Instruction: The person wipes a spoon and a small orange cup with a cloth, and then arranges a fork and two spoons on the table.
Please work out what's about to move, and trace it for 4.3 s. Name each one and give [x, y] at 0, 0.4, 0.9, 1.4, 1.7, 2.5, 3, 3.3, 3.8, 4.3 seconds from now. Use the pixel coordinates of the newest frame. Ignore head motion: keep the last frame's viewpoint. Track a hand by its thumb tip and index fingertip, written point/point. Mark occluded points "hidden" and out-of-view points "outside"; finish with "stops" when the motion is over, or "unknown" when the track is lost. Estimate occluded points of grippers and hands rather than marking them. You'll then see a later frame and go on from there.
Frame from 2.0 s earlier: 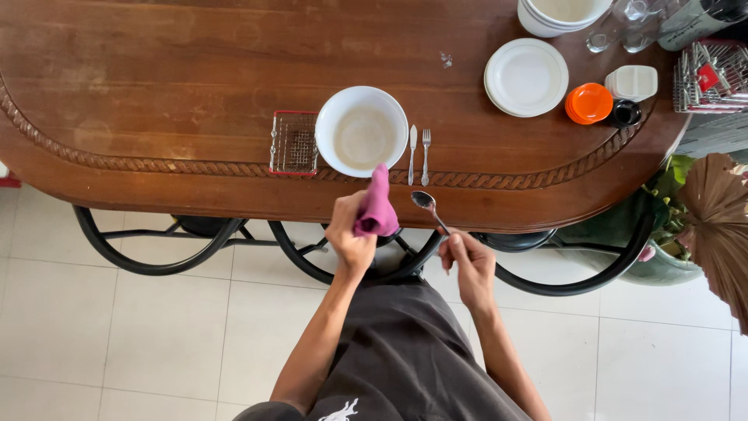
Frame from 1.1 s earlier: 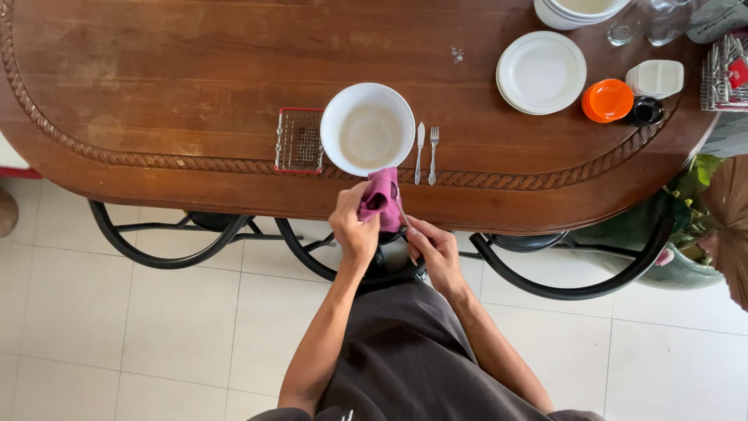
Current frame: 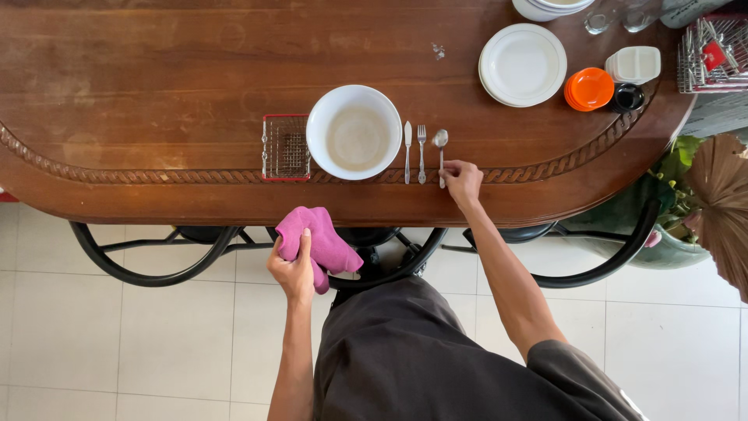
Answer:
pink cloth: [317, 242] [320, 245] [320, 245] [316, 246] [312, 246] [303, 236] [385, 236] [428, 238] [507, 233] [573, 228]
left hand: [305, 231]/[301, 228] [309, 233]/[305, 228] [309, 235]/[306, 231] [305, 235]/[301, 230] [301, 234]/[299, 232] [292, 225]/[292, 222] [381, 221]/[388, 211] [419, 206]/[424, 199] [484, 205]/[475, 187] [563, 218]/[545, 200]
right hand: [442, 171]/[446, 164] [438, 167]/[442, 161] [433, 166]/[440, 160] [434, 163]/[439, 161] [430, 165]/[434, 162] [429, 162]/[433, 160] [406, 260]/[397, 197] [466, 261]/[442, 225] [535, 245]/[520, 231] [586, 224]/[577, 211]

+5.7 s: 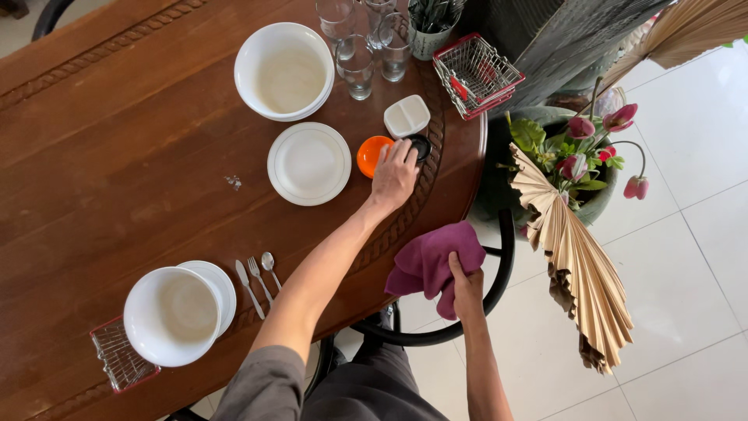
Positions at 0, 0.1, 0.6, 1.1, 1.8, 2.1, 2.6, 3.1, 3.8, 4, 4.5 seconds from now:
pink cloth: [437, 263] [438, 264] [437, 264] [444, 289] [422, 307] [351, 312] [252, 368] [266, 395] outside outside outside
small shallow orange cup: [375, 154] [375, 154] [384, 149] [393, 145] [386, 241] [333, 298] [251, 354] [214, 384] [179, 405] [178, 409] [205, 404]
left hand: [418, 169]/[414, 149] [415, 161]/[400, 134] [403, 165]/[398, 139] [399, 170]/[392, 142] [354, 250]/[365, 243] [310, 338]/[306, 310] outside/[192, 370] outside/[139, 408] outside outside outside
right hand: [452, 254]/[446, 254] [454, 255]/[447, 257] [454, 253]/[450, 251] [464, 278]/[459, 272] [436, 307]/[433, 288] [342, 334]/[341, 333] [251, 400]/[249, 384] [273, 380]/[267, 371] outside outside outside

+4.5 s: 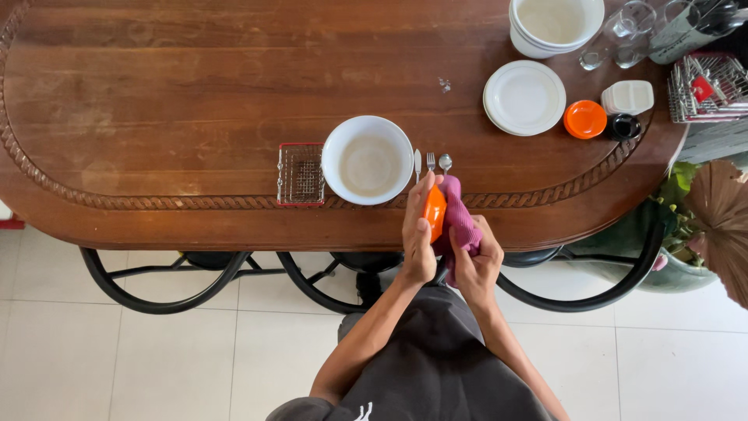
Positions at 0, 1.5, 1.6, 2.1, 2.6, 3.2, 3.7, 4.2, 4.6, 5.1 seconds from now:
pink cloth: [457, 219] [481, 219] [480, 217] [467, 214] [463, 216] [457, 221] [461, 217] [459, 216] [463, 228] [470, 221]
small shallow orange cup: [434, 213] [459, 228] [456, 224] [445, 214] [437, 212] [434, 212] [433, 209] [433, 208] [441, 213] [446, 209]
left hand: [420, 220]/[431, 175] [450, 245]/[461, 197] [449, 239]/[457, 192] [427, 224]/[441, 181] [422, 221]/[441, 181] [416, 227]/[431, 181] [414, 226]/[425, 176] [411, 221]/[425, 175] [437, 219]/[442, 182] [440, 219]/[457, 201]
right hand: [451, 227]/[451, 225] [482, 230]/[482, 220] [479, 232]/[477, 224] [458, 236]/[459, 221] [457, 233]/[460, 217] [453, 234]/[457, 217] [453, 235]/[457, 221] [454, 235]/[457, 215] [455, 233]/[457, 222] [460, 233]/[463, 225]

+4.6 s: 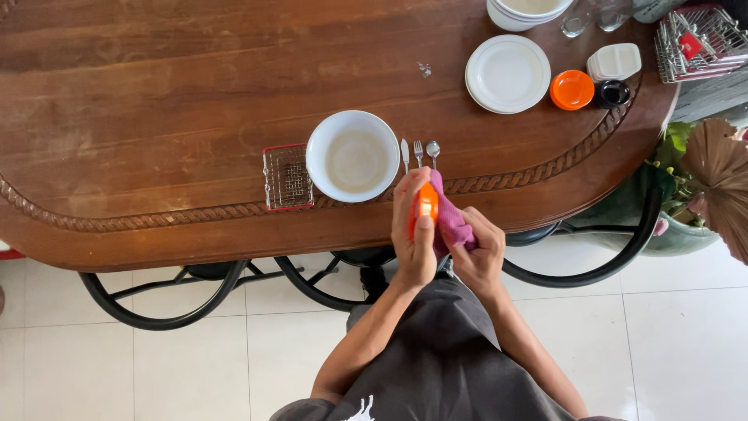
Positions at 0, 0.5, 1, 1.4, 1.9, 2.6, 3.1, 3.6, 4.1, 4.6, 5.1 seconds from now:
pink cloth: [451, 219] [457, 211] [454, 213] [457, 209] [466, 196] [440, 176] [450, 173] [449, 190] [444, 200] [449, 192] [440, 194]
small shallow orange cup: [425, 207] [429, 203] [427, 202] [429, 200] [405, 197] [424, 215] [431, 205] [419, 198] [409, 191] [415, 193] [402, 187]
left hand: [420, 214]/[424, 175] [424, 214]/[440, 193] [411, 210]/[431, 185] [417, 212]/[435, 178] [384, 201]/[400, 170] [418, 214]/[436, 208] [398, 212]/[414, 163] [394, 226]/[411, 176] [380, 206]/[397, 166] [407, 210]/[394, 166] [408, 197]/[391, 172]
right hand: [443, 225]/[445, 213] [448, 224]/[451, 216] [447, 232]/[451, 217] [449, 230]/[452, 211] [490, 194]/[482, 189] [446, 213]/[439, 182] [454, 206]/[446, 189] [446, 220]/[441, 198] [436, 225]/[442, 187] [441, 210]/[439, 185] [439, 224]/[437, 196]

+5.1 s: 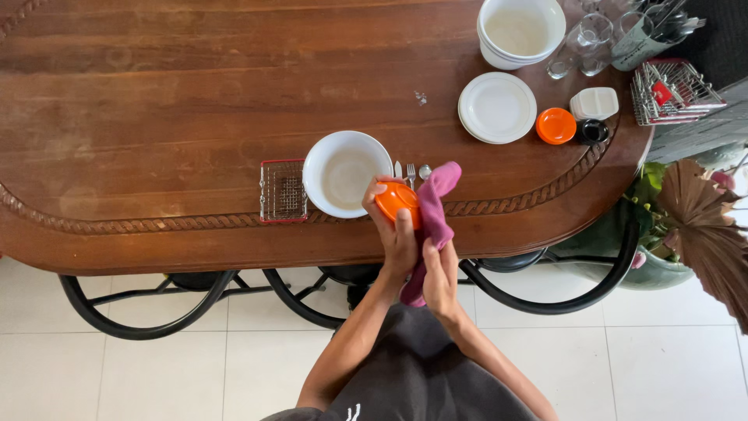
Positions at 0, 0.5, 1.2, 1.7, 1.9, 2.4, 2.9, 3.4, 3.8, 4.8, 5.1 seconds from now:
pink cloth: [434, 214] [430, 214] [428, 221] [427, 203] [420, 207] [426, 200] [429, 190] [446, 201] [440, 208] [446, 199] [448, 206]
small shallow orange cup: [399, 203] [396, 204] [398, 211] [402, 199] [403, 194] [412, 226] [404, 230] [419, 221] [406, 203] [422, 206] [420, 204]
left hand: [404, 213]/[389, 189] [399, 211]/[387, 186] [380, 215]/[399, 189] [408, 211]/[406, 177] [407, 210]/[395, 173] [411, 231]/[426, 196] [414, 226]/[411, 194] [405, 233]/[428, 229] [383, 208]/[412, 183] [428, 229]/[405, 175] [430, 224]/[398, 177]
right hand: [431, 243]/[431, 216] [433, 247]/[427, 226] [428, 261]/[423, 214] [425, 248]/[413, 208] [417, 265]/[409, 221] [431, 239]/[421, 202] [426, 243]/[420, 203] [444, 235]/[438, 206] [432, 230]/[436, 214] [448, 218]/[443, 201] [446, 232]/[441, 213]

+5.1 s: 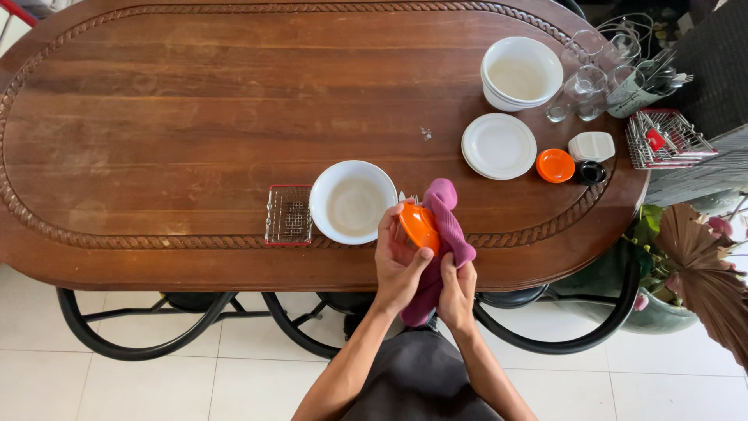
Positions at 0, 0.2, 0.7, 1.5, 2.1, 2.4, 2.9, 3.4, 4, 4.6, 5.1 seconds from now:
pink cloth: [446, 234] [436, 240] [422, 242] [426, 226] [443, 232] [441, 231] [430, 231] [428, 226] [404, 218] [397, 211] [397, 225]
small shallow orange cup: [420, 228] [407, 217] [400, 221] [412, 237] [427, 242] [424, 239] [419, 252] [414, 244] [399, 236] [384, 228] [355, 223]
left hand: [428, 247]/[400, 203] [421, 236]/[395, 201] [401, 234]/[387, 201] [406, 248]/[419, 220] [432, 265]/[444, 242] [428, 260]/[441, 239] [413, 263]/[424, 239] [409, 249]/[417, 221] [393, 244]/[416, 230] [381, 232]/[400, 207] [324, 230]/[353, 197]
right hand: [444, 258]/[440, 240] [435, 264]/[432, 243] [416, 276]/[422, 240] [426, 246]/[421, 226] [439, 250]/[437, 227] [437, 248]/[431, 238] [426, 260]/[429, 222] [428, 253]/[427, 232] [404, 256]/[401, 221] [401, 239]/[397, 202] [390, 254]/[399, 222]

